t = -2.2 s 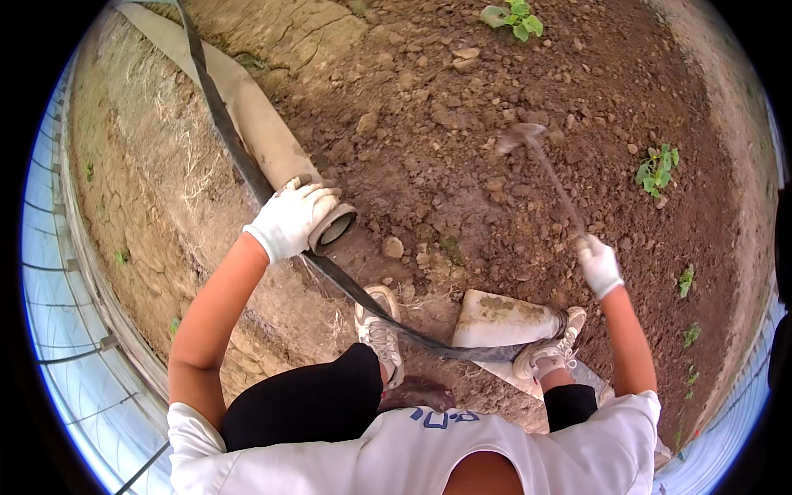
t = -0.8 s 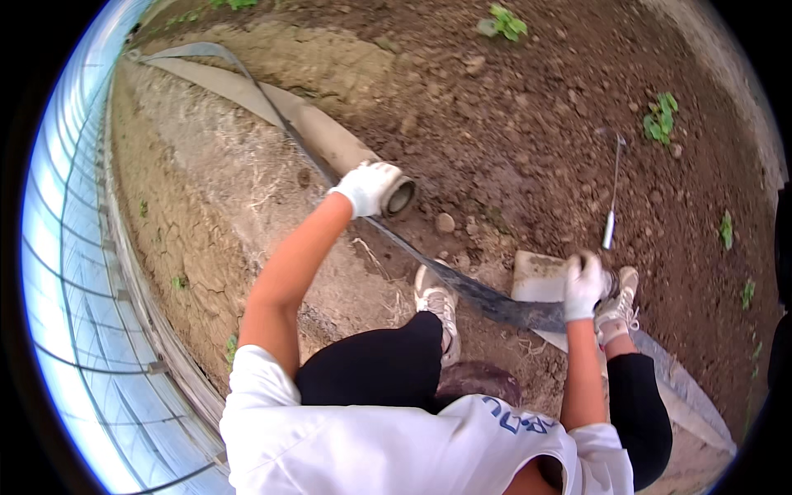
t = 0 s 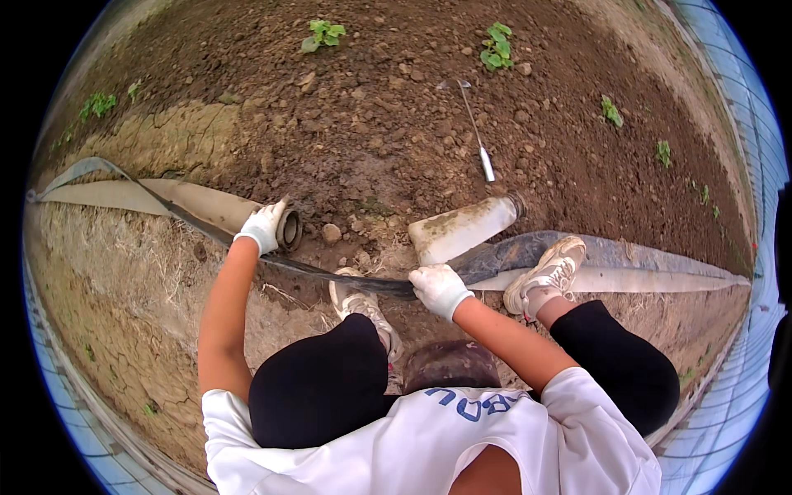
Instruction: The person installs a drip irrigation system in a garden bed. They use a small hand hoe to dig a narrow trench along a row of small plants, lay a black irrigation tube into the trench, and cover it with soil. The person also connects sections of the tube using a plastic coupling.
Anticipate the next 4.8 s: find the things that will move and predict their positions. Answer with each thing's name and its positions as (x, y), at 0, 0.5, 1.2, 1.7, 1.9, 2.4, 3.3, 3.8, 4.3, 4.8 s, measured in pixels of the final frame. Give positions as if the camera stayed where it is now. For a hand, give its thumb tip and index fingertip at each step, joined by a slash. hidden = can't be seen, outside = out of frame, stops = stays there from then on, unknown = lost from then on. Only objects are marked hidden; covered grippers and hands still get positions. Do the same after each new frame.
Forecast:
flat black irrigation tube: (396, 287) (409, 114) (378, 91) stops
tan flat hose with coupling: (198, 202) (198, 204) (198, 204) (198, 204) (198, 204) (198, 204) (198, 204) (181, 210) (171, 210) (143, 205)
whitish flat hose with coupling: (458, 231) (458, 231) (449, 222) (500, 273) (516, 266) (455, 259) (397, 254) (351, 265) (363, 263) (370, 244)
left hand: (276, 243)/(285, 194) (304, 168)/(297, 144) (394, 265)/(389, 239) (393, 187)/(392, 166) (365, 176)/(366, 149) (260, 256)/(265, 218) (264, 304)/(272, 265) (281, 238)/(295, 196) (271, 245)/(279, 204) (236, 245)/(240, 199)
right hand: (418, 286)/(418, 283) (458, 113)/(458, 99) (476, 202)/(483, 201) (393, 215)/(420, 187) (381, 219)/(416, 133) (288, 291)/(291, 223) (285, 309)/(284, 240) (316, 240)/(330, 182) (321, 248)/(328, 192) (315, 301)/(313, 256)

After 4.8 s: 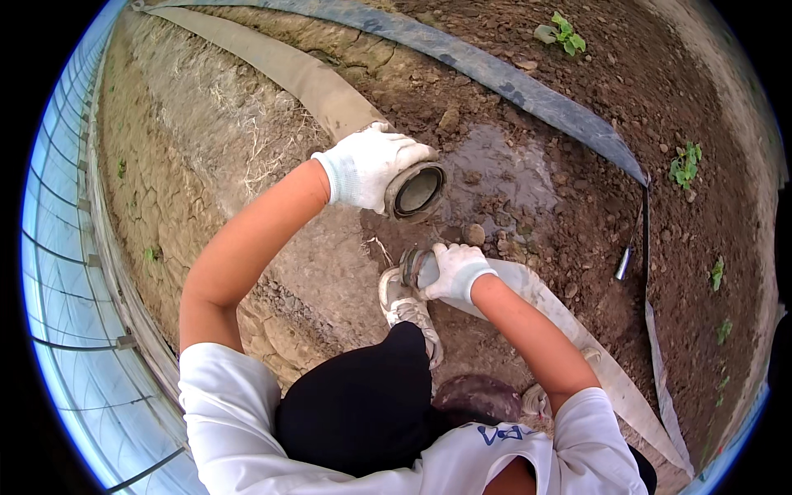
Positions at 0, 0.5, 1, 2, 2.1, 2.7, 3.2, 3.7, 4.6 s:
tan flat hose with coupling: (322, 89) (319, 95) (307, 92) (310, 94) (315, 93) (324, 105) (346, 112) (350, 114) (364, 115)
whitish flat hose with coupling: (520, 282) (520, 280) (520, 280) (517, 281) (515, 278) (516, 308) (544, 270) stops
left hand: (392, 197)/(431, 155) (399, 195)/(444, 134) (414, 178)/(441, 131) (408, 185)/(431, 126) (408, 185)/(432, 128) (416, 194)/(445, 146) (417, 209)/(447, 171) (420, 205)/(449, 166) (411, 207)/(442, 169)
right hand: (427, 293)/(444, 244) (391, 194)/(459, 156) (400, 180)/(464, 143) (426, 279)/(456, 220) (426, 288)/(444, 237) (466, 254)/(499, 193) (457, 244)/(482, 195) (460, 247)/(486, 197) (452, 242)/(477, 195)

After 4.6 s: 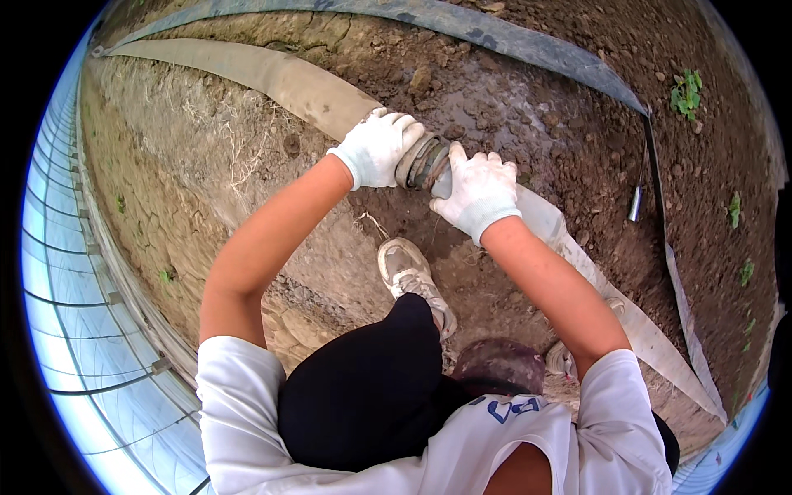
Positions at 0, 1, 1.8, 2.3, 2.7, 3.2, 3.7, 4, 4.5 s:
whitish flat hose with coupling: (544, 220) (542, 214) (508, 231) (503, 241) (500, 219) (522, 238) (509, 239) (514, 235) (516, 251)
left hand: (394, 175)/(418, 129) (408, 166)/(424, 125) (414, 167)/(429, 133) (406, 169)/(421, 138) (409, 174)/(425, 142) (404, 174)/(444, 132) (399, 185)/(431, 150) stops
right hand: (442, 204)/(461, 150) (446, 197)/(465, 154) (450, 197)/(468, 161) (442, 204)/(462, 178) (446, 196)/(451, 190) (441, 206)/(470, 171) (430, 208)/(452, 172) (436, 210)/(451, 178) (445, 235)/(465, 183)

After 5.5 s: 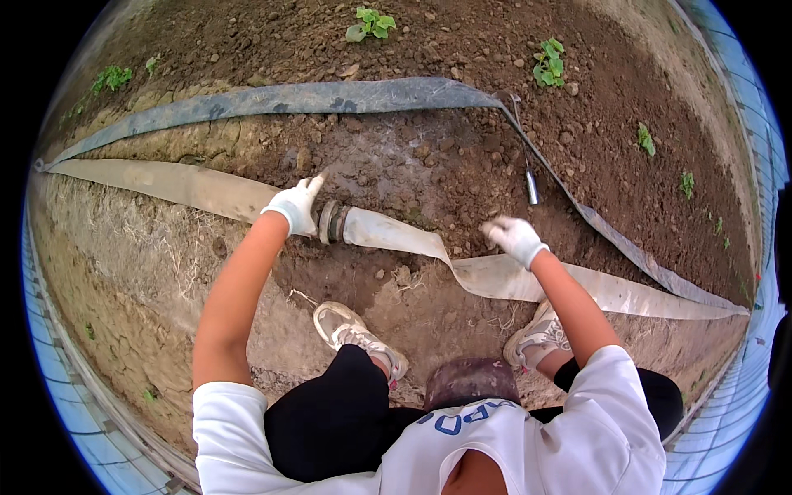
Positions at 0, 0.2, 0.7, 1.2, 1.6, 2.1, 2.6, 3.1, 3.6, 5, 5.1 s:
small hand hoe: (525, 155) (533, 153) (524, 176) (539, 258) (577, 274) (471, 328) (52, 205) (94, 145) (123, 67) (117, 156) (125, 162)
tan flat hose with coupling: (210, 191) (213, 184) (231, 199) (231, 199) (231, 199) (231, 199) (231, 199) (231, 199) (231, 199) (110, 199) (120, 216)
left hand: (309, 226)/(323, 173) (302, 211)/(299, 174) (275, 296)/(266, 280) (341, 413)/(337, 414) outside (207, 457)/(211, 453) (84, 335)/(89, 327) (106, 235)/(114, 226) (84, 183)/(90, 168) (116, 209)/(122, 208) (125, 225)/(130, 224)
right hand: (489, 234)/(496, 229) (523, 188)/(538, 186) (514, 209)/(517, 215) (551, 281)/(556, 292) (618, 290)/(606, 330) (550, 308)/(520, 358) (106, 237)/(95, 263) (135, 165)/(127, 184) (151, 75)/(135, 88) (137, 182)/(152, 183) (142, 184)/(154, 181)

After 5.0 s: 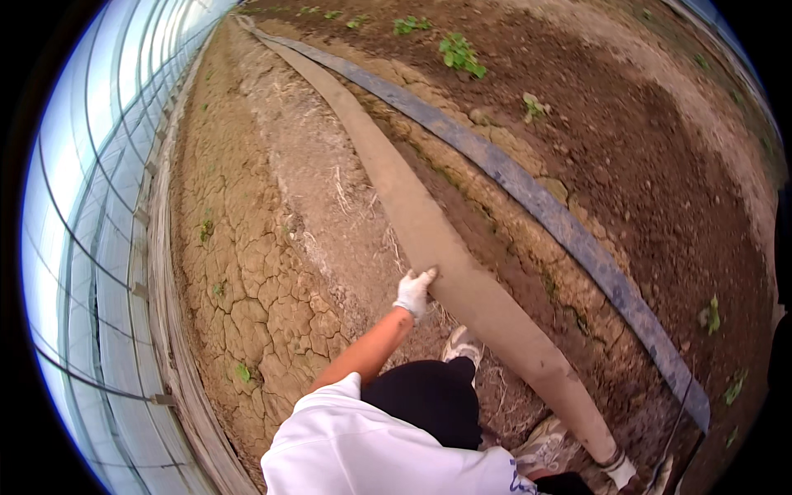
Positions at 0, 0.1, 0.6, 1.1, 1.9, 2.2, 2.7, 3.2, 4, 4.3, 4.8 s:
small hand hoe: (677, 427) (673, 434) (687, 475) (650, 424) (630, 411) (561, 313) (614, 403) (574, 349) (576, 373) (623, 430) (530, 280)
tan flat hose with coupling: (427, 241) (420, 269) (466, 304) (499, 339) (504, 333) (504, 333) (504, 333) (504, 333) (504, 333) (504, 333) (475, 331)
left hand: (434, 268)/(431, 263) (423, 287)/(420, 282) (467, 283)/(462, 256) (513, 360)/(524, 339) (420, 326)/(431, 296) (446, 342)/(459, 315) (450, 347)/(462, 322) (467, 342)/(484, 317) (478, 352)/(495, 332) (467, 349)/(483, 326) (467, 335)/(479, 317)

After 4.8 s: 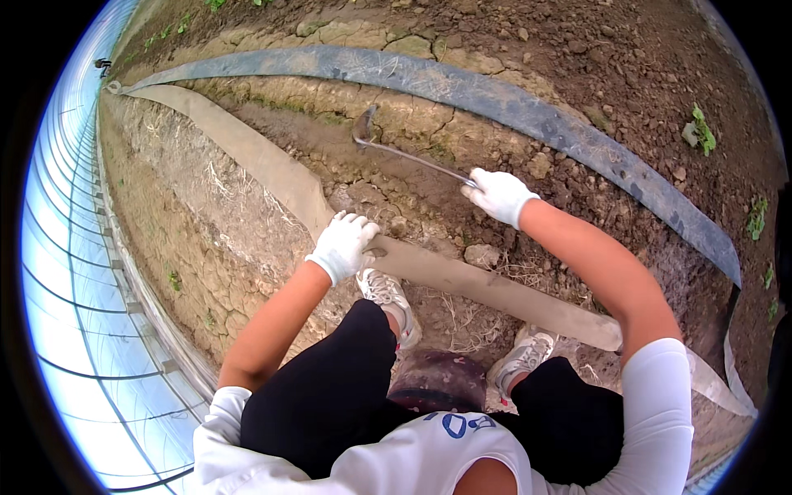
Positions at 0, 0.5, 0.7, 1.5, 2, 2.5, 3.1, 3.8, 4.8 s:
small hand hoe: (418, 160) (548, 217) (497, 189) (594, 252) (591, 266) (617, 209) (609, 274) (601, 191) (540, 172)
flat black irrigation tube: (476, 94) (476, 94) (476, 94) (565, 141) (575, 138) (545, 208) (528, 208) (499, 244) (493, 245)
tan flat hose with coupling: (371, 251) (376, 246) (384, 217) (406, 229) stops
left hand: (371, 256)/(375, 230) (375, 243)/(377, 221) (385, 217)/(386, 194) (506, 149)/(523, 118) (545, 113)/(547, 95) (510, 161)/(513, 135) (483, 202)/(489, 184) (454, 259)/(479, 225) (452, 251)/(477, 225)
right hand: (466, 191)/(480, 187) (581, 254)/(588, 260) (541, 221)/(550, 224) (605, 304)/(603, 313) (602, 319)/(600, 321) (595, 270)/(584, 279) (605, 340)/(608, 341) (613, 235)/(613, 242) (578, 208)/(586, 215)

